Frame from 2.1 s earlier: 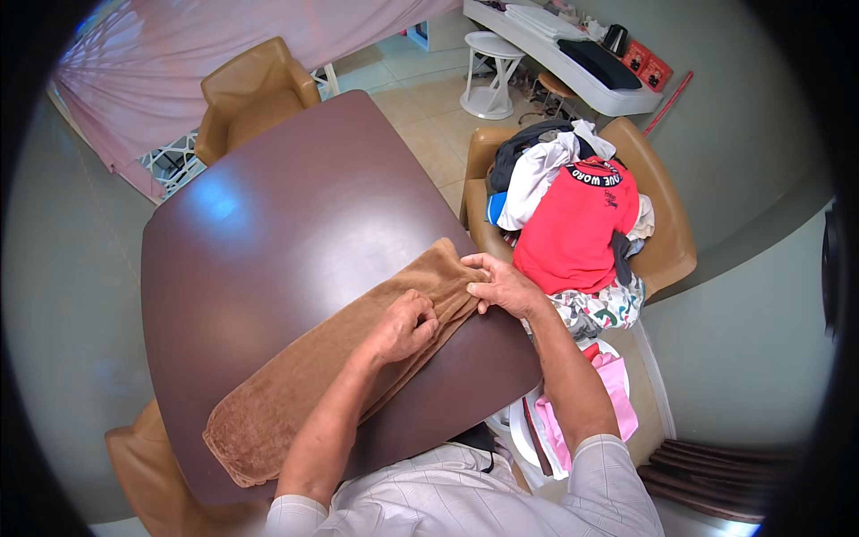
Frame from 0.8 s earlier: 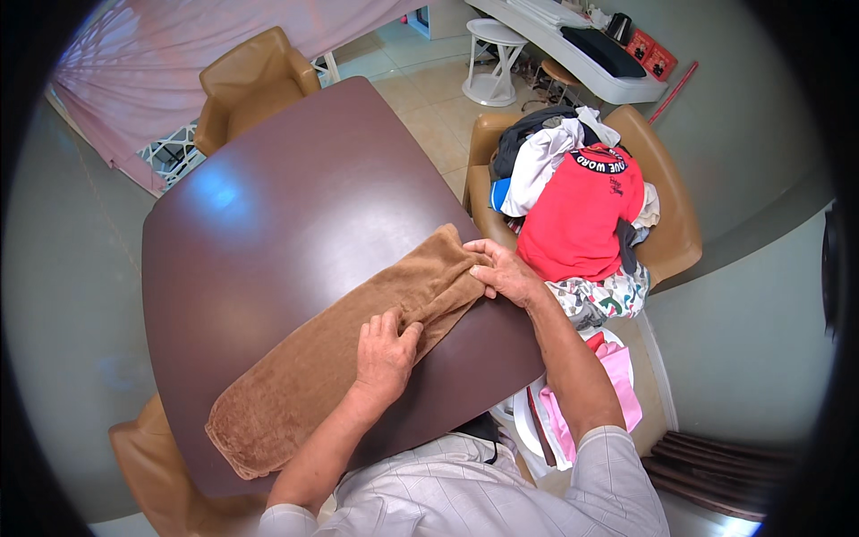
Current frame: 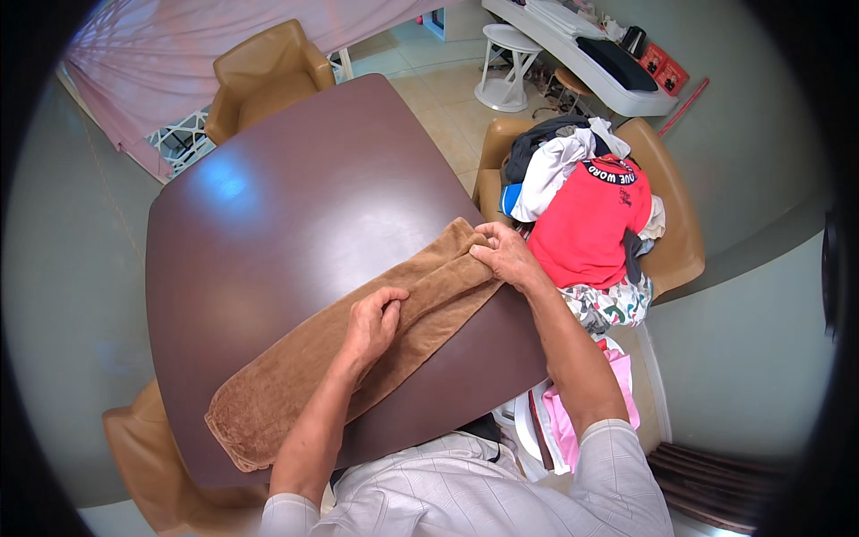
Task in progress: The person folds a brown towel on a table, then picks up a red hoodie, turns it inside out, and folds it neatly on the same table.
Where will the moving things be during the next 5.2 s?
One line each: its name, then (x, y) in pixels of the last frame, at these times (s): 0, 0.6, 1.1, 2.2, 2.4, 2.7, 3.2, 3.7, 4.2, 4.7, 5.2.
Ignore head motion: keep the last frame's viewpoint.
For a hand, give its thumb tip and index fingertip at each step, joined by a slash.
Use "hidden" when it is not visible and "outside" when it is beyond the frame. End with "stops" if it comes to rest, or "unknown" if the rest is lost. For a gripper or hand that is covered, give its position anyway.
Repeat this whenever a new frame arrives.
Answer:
brown fleece pants: (338, 338) (343, 337) (342, 337) (349, 338) (350, 337) (350, 338) (351, 338) (355, 340) (347, 335) (386, 338) (400, 330)
left hand: (395, 301)/(401, 295) (415, 313)/(409, 303) (407, 306)/(406, 304) (431, 338)/(428, 332) (430, 337)/(429, 331) (424, 331)/(423, 327) (430, 337)/(428, 331) (441, 350)/(437, 341) (426, 294)/(421, 289) (444, 238)/(437, 234) (443, 233)/(437, 230)
right hand: (472, 251)/(475, 234) (473, 253)/(475, 239) (475, 248)/(478, 240) (495, 259)/(498, 246) (489, 276)/(487, 256) (492, 275)/(486, 258) (489, 269)/(493, 254) (489, 274)/(498, 252) (488, 273)/(494, 246) (487, 277)/(493, 251) (488, 272)/(500, 251)

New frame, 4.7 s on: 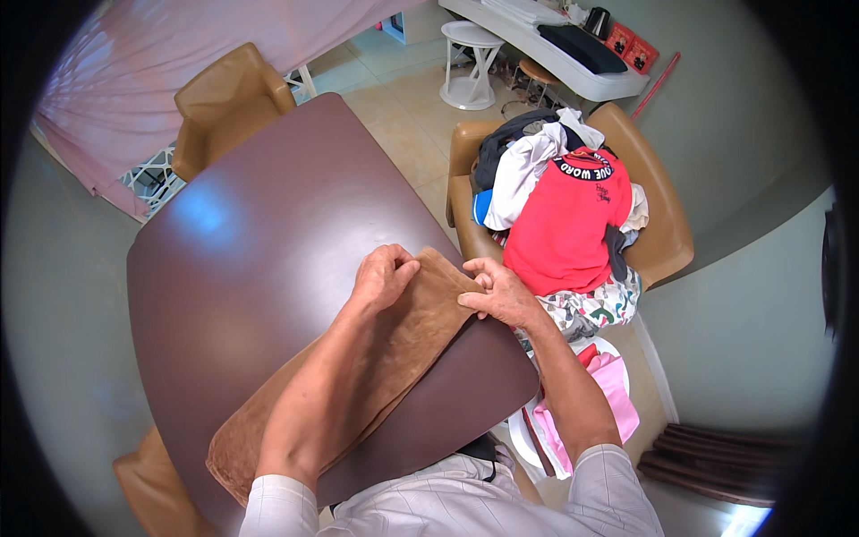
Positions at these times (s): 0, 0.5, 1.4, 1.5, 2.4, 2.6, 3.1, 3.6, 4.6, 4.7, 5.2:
brown fleece pants: (365, 372) (378, 363) (342, 361) (340, 361) (338, 364) (329, 373) (311, 401) (301, 407) (308, 410) (308, 407) (318, 406)
left hand: (413, 262)/(406, 259) (412, 258)/(404, 255) (459, 337)/(437, 286) (460, 337)/(438, 285) (458, 342)/(436, 283) (455, 353)/(425, 293) (417, 398)/(393, 344) (387, 385)/(342, 345) (387, 387)/(340, 345) (385, 381)/(339, 342) (331, 414)/(305, 387)
right hand: (460, 300)/(466, 270) (463, 294)/(475, 267) (465, 290)/(478, 265) (472, 283)/(487, 255) (420, 294)/(422, 259) (429, 289)/(429, 251) (402, 331)/(400, 295) (406, 319)/(407, 282) (391, 321)/(387, 280) (396, 312)/(391, 272) (325, 405)/(312, 370)

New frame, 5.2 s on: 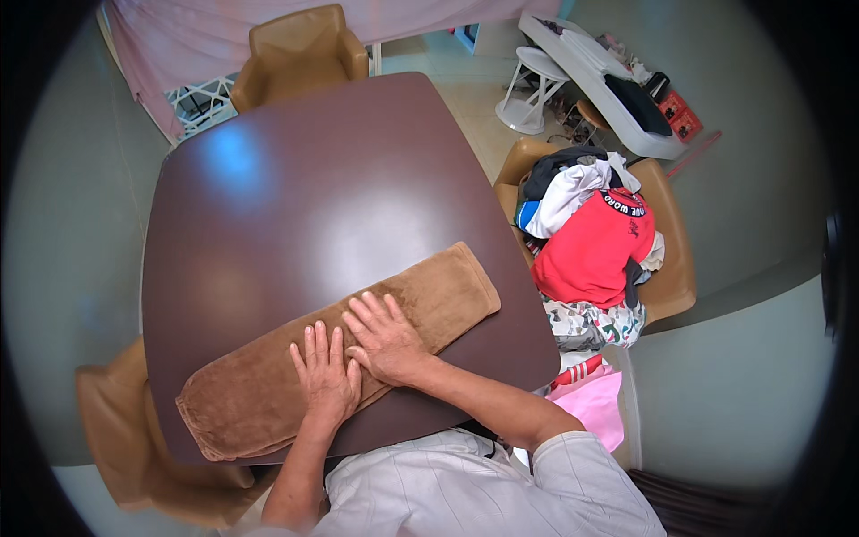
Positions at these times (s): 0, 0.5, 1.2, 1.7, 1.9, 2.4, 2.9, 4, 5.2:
brown fleece pants: (344, 352) (350, 351) (313, 368) (312, 376) (312, 375) (312, 377) (329, 365) (331, 373) (315, 340)
left hand: (352, 364)/(334, 330) (356, 371)/(337, 336) (316, 353)/(287, 328) (253, 399)/(225, 381) (248, 403)/(222, 383) (254, 472)/(241, 445) (235, 468)/(229, 446) (189, 414)/(188, 405) (289, 372)/(252, 341)
right hand: (351, 353)/(349, 314) (418, 308)/(423, 268) (332, 367)/(320, 331) (375, 335)/(368, 296) (400, 312)/(393, 273) (455, 347)/(430, 330) (478, 317)/(466, 302) (484, 264)/(489, 271) (491, 270)/(493, 272)

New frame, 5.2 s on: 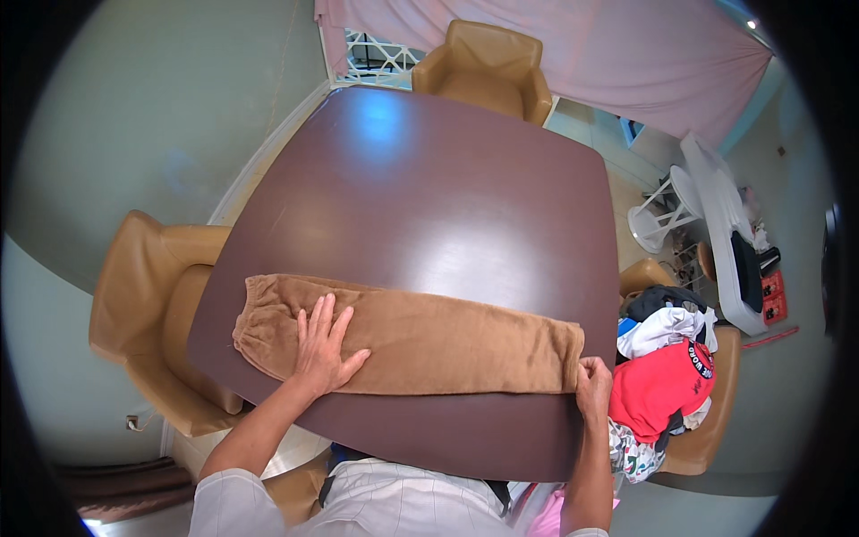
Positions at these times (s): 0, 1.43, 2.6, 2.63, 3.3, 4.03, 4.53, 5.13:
brown fleece pants: (407, 342) (418, 360) (420, 356) (421, 356) (462, 361) (401, 354) (385, 357) (390, 352)
left hand: (364, 355)/(348, 309) (393, 364)/(400, 338) (390, 357)/(393, 326) (406, 361)/(411, 331) (359, 332)/(409, 326) (259, 334)/(311, 319) (274, 336)/(323, 323) (287, 347)/(324, 332)
right hand: (581, 365)/(581, 367) (445, 365)/(448, 340) (563, 374)/(575, 368) (564, 373)/(576, 367) (389, 349)/(398, 347) (402, 404)/(409, 387) (385, 339)/(378, 316) (318, 367)/(305, 344)

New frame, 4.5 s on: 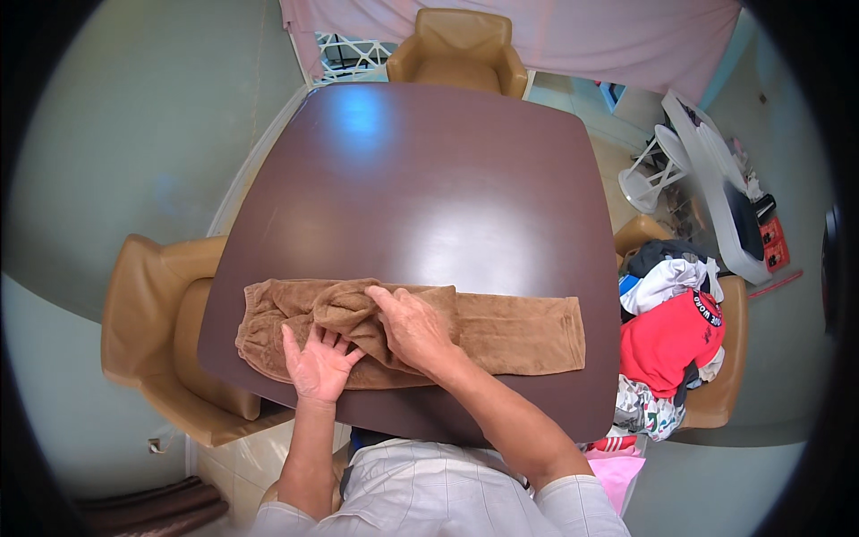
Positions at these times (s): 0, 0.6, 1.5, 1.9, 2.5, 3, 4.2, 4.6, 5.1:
brown fleece pants: (389, 333) (393, 326) (394, 334) (400, 337) (398, 337) (399, 341) (399, 333) (408, 332) (464, 330)
left hand: (280, 327)/(325, 308) (293, 335)/(327, 316) (264, 337)/(279, 320) (262, 336)/(276, 320) (261, 336)/(276, 319) (261, 338)/(275, 321) (264, 326)/(279, 309) (265, 311)/(284, 287) (475, 292)/(496, 275)
right hand: (386, 314)/(378, 293) (323, 347)/(309, 326) (465, 373)/(473, 343) (478, 351)/(495, 319) (489, 340)/(507, 305) (452, 343)/(465, 310) (536, 329)/(557, 302) (585, 340)/(603, 321) (591, 344)/(594, 330)

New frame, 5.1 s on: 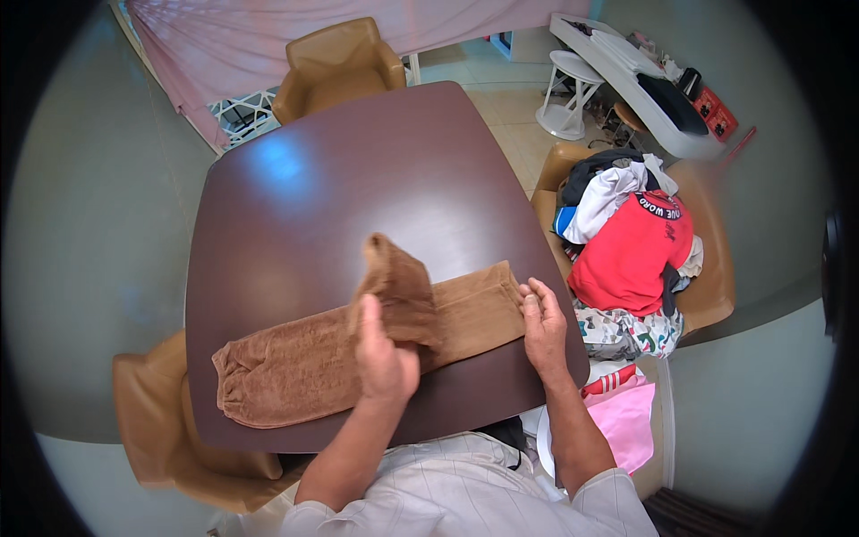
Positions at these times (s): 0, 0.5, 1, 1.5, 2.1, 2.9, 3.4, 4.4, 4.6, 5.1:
brown fleece pants: (369, 336) (377, 344) (385, 346) (383, 346) (382, 345) (373, 347) (368, 352) (365, 355) (356, 349) (337, 355)
left hand: (362, 298)/(383, 274) (479, 347)/(464, 307) (418, 349)/(404, 311) (423, 362)/(405, 314) (422, 365)/(405, 317) (439, 369)/(428, 314) (439, 367)/(424, 314) (343, 360)/(321, 328) (349, 350)/(324, 320) (384, 357)/(354, 328)
right hand: (528, 297)/(530, 280) (527, 285)/(509, 284) (528, 289)/(529, 283) (519, 306)/(529, 285) (503, 271)/(518, 251) (401, 330)/(407, 289) (470, 298)/(482, 257) (461, 334)/(471, 293) (485, 323)/(488, 286) (401, 345)/(395, 311)

